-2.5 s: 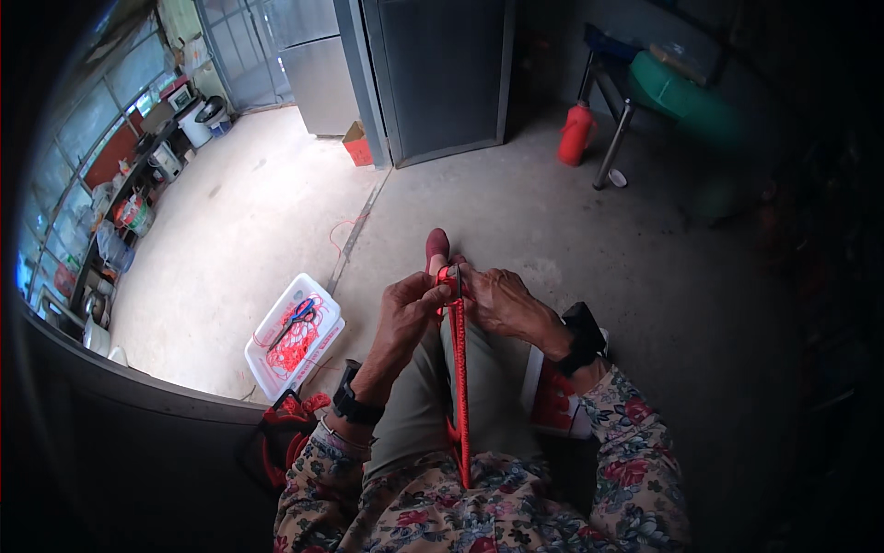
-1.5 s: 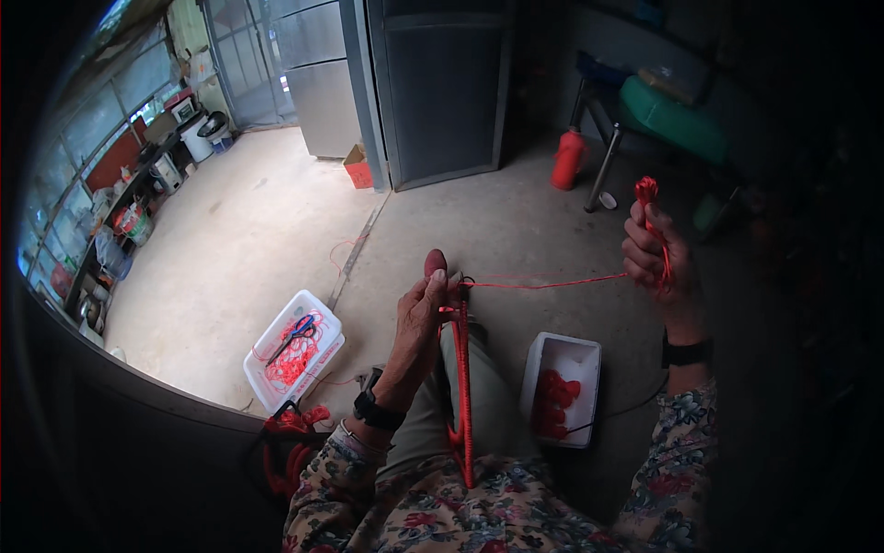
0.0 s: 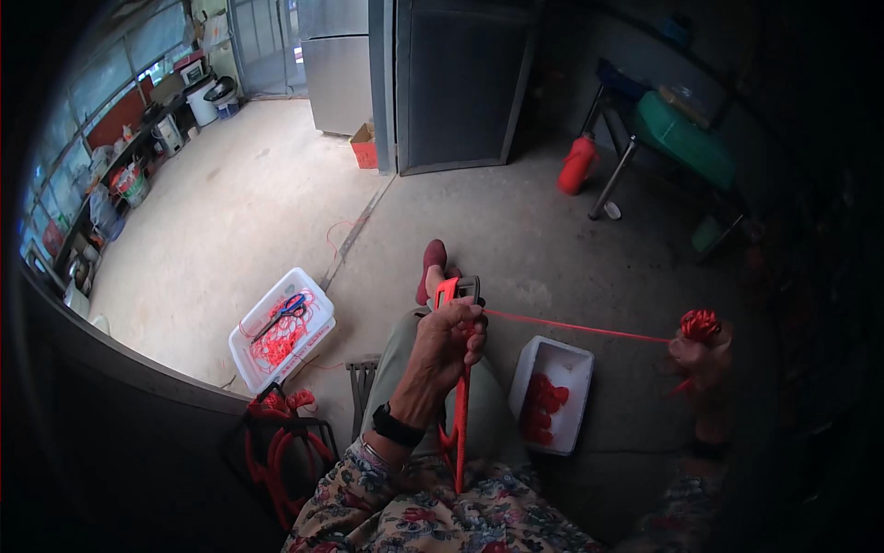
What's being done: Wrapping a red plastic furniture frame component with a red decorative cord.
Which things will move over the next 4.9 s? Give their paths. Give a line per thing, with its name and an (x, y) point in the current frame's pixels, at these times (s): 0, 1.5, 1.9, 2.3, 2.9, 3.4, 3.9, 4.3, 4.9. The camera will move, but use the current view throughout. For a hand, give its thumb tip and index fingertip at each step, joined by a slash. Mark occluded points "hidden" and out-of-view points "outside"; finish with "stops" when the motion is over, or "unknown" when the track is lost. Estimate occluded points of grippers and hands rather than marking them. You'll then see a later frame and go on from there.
red cord-wrapped frame with ring: (459, 384) (472, 377) (466, 384) (468, 385) (461, 362) (467, 380) (469, 376) (470, 377) (469, 384)
red cord bundle: (698, 336) (473, 293) (659, 231) (609, 350) (412, 435) (538, 193) (459, 281) (463, 269) (602, 319)
left hand: (473, 307)/(473, 308) (470, 286)/(474, 292) (471, 301)/(490, 305) (469, 292)/(490, 297) (459, 299)/(480, 305) (457, 273)/(463, 280) (462, 283)/(466, 292) (446, 258)/(455, 268) (466, 278)/(490, 289)
right hand: (679, 342)/(685, 352) (488, 301)/(483, 280) (665, 234)/(648, 267) (604, 365)/(605, 353) (418, 450)/(410, 425) (527, 212)/(538, 188) (488, 298)/(489, 287) (472, 279)/(469, 261) (604, 317)/(600, 307)

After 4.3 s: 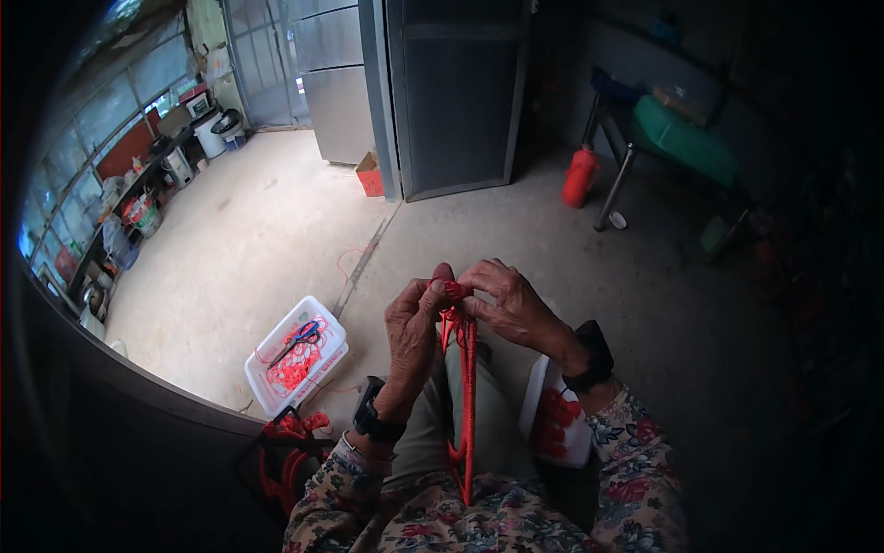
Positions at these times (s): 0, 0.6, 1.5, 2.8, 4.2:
red cord bundle: (454, 293) (591, 334) (453, 285) (589, 261) (642, 214)
left hand: (437, 284)/(447, 292) (461, 301)/(485, 310) (446, 291)/(440, 275) (470, 328)/(478, 328) (431, 296)/(445, 305)
right hand: (463, 302)/(461, 285) (592, 331)/(589, 321) (469, 284)/(465, 269) (591, 275)/(573, 301) (639, 216)/(626, 222)

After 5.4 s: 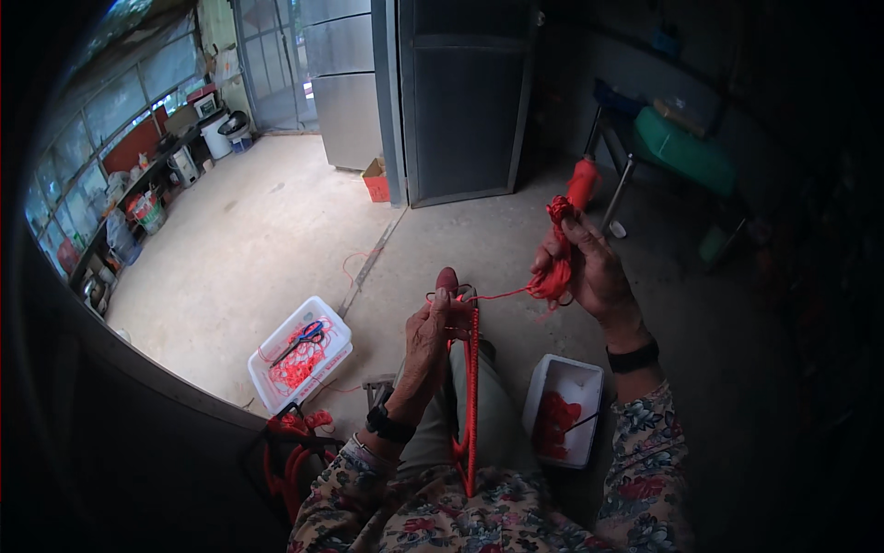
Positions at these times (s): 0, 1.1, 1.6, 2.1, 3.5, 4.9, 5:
red cord-wrapped frame with ring: (468, 393) (476, 390) (478, 384) (479, 387) (482, 439) (475, 386) (473, 385)
red cord bundle: (557, 253) (626, 272) (471, 273) (481, 309) (448, 352) (465, 295) (467, 296)
left hand: (443, 288)/(466, 304) (478, 309)/(488, 308) (463, 282)/(467, 280) (482, 322)/(490, 323) (487, 308)/(500, 311) (465, 295)/(465, 302) (454, 290)/(454, 295)
right hand: (580, 214)/(559, 215) (632, 279)/(632, 276) (491, 279)/(485, 265) (490, 321)/(489, 304) (432, 383)/(428, 387) (485, 313)/(486, 296) (488, 300)/(490, 288)

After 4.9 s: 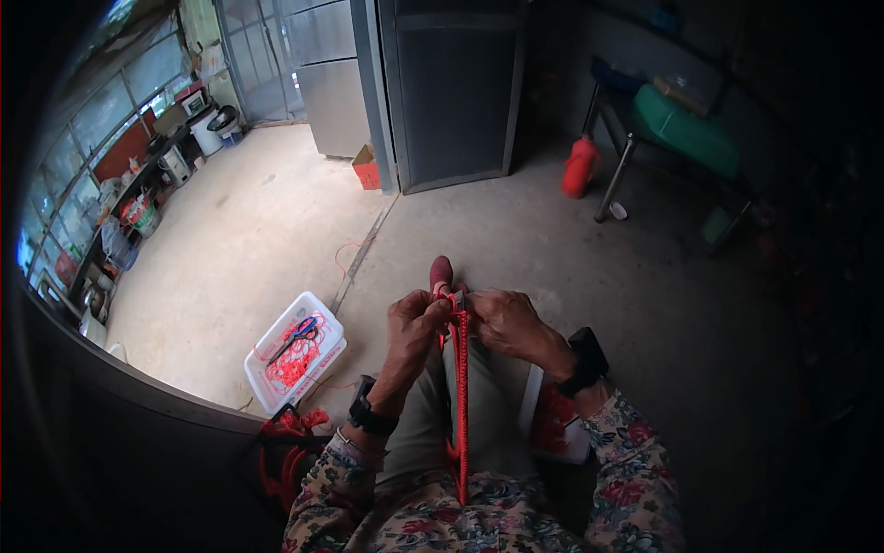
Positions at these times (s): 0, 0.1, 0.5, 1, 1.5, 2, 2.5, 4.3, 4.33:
red cord-wrapped frame with ring: (460, 395) (457, 395) (452, 402) (467, 400) (478, 385) (474, 385) (471, 374) (488, 355) (488, 354)
red cord bundle: (447, 300) (449, 301) (463, 267) (640, 282) (641, 379) (657, 355) (657, 338) (631, 344) (635, 341)
left hand: (446, 300)/(447, 307) (434, 296)/(435, 301) (422, 285)/(427, 285) (464, 309)/(487, 318) (510, 317)/(529, 317) (509, 333)/(521, 333) (509, 345)/(524, 333) (547, 396)/(554, 392) (547, 395)/(553, 392)
right hand: (469, 317)/(470, 299) (471, 305)/(473, 292) (478, 258)/(466, 257) (646, 299)/(641, 291) (626, 393)/(636, 396) (641, 372)/(648, 376) (645, 348)/(655, 357) (612, 358)/(599, 360) (618, 353)/(607, 354)

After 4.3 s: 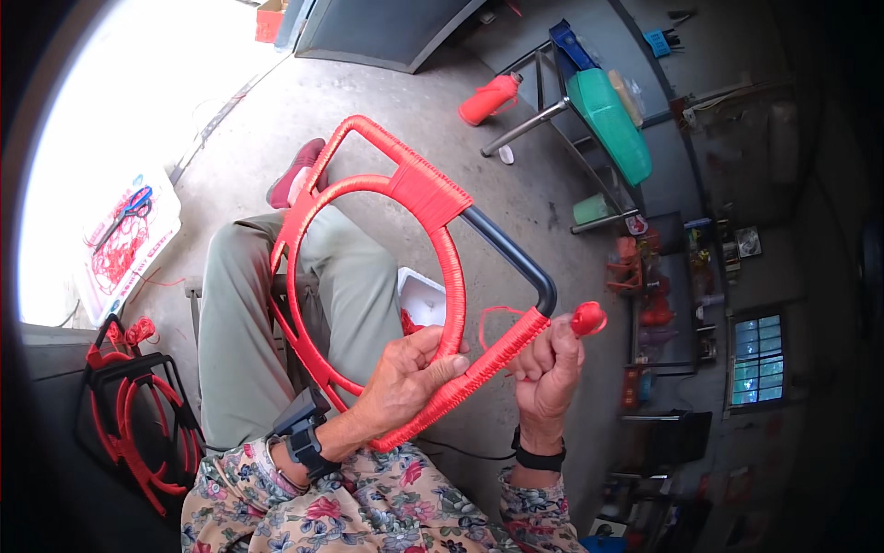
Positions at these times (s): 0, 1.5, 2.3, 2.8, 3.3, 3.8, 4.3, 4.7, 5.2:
red cord-wrapped frame with ring: (389, 288) (386, 322) (381, 288) (377, 286) (388, 276) (432, 286) (428, 276) (425, 280) (438, 303)
red cord bundle: (586, 321) (518, 331) (541, 280) (502, 322) (481, 344) (518, 334) (505, 345) (528, 305) (475, 265)
left hand: (468, 359)/(468, 352) (444, 358)/(436, 367) (440, 326)/(448, 323) (411, 346)/(420, 331) (379, 351)/(388, 327) (456, 365)/(450, 326) (460, 360)/(455, 326) (445, 364)/(433, 320) (438, 279)/(421, 237)
right hand: (564, 328)/(545, 324) (503, 331)/(494, 338) (516, 291)/(505, 289) (470, 332)/(464, 325) (452, 374)/(443, 351) (493, 352)/(481, 327) (484, 373)/(474, 364) (535, 329)/(521, 299) (483, 287)/(502, 258)

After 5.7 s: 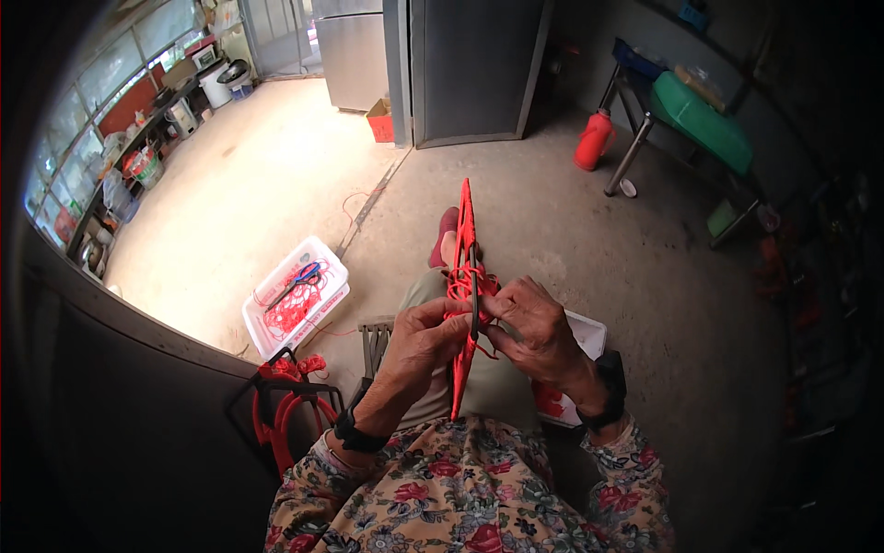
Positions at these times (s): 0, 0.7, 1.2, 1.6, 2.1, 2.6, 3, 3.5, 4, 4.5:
red cord bundle: (471, 289) (652, 385) (444, 446) (443, 453) (508, 350) (460, 314) (444, 317) (588, 349) (584, 391) (554, 416)
left hand: (467, 315)/(473, 311) (490, 352)/(497, 326) (494, 355)/(498, 328) (493, 356)/(488, 331) (450, 317)/(457, 317) (454, 327)/(453, 324) (443, 335)/(437, 334) (457, 351)/(462, 343) (485, 354)/(513, 346) (489, 348)/(503, 359)
right hand: (492, 329)/(480, 303) (634, 403)/(634, 367) (451, 461)/(456, 448) (442, 465)/(448, 447) (527, 339)/(534, 322) (477, 330)/(478, 319) (463, 345)/(460, 314) (605, 312)/(574, 322) (566, 407)/(579, 393) (533, 427)/(543, 430)

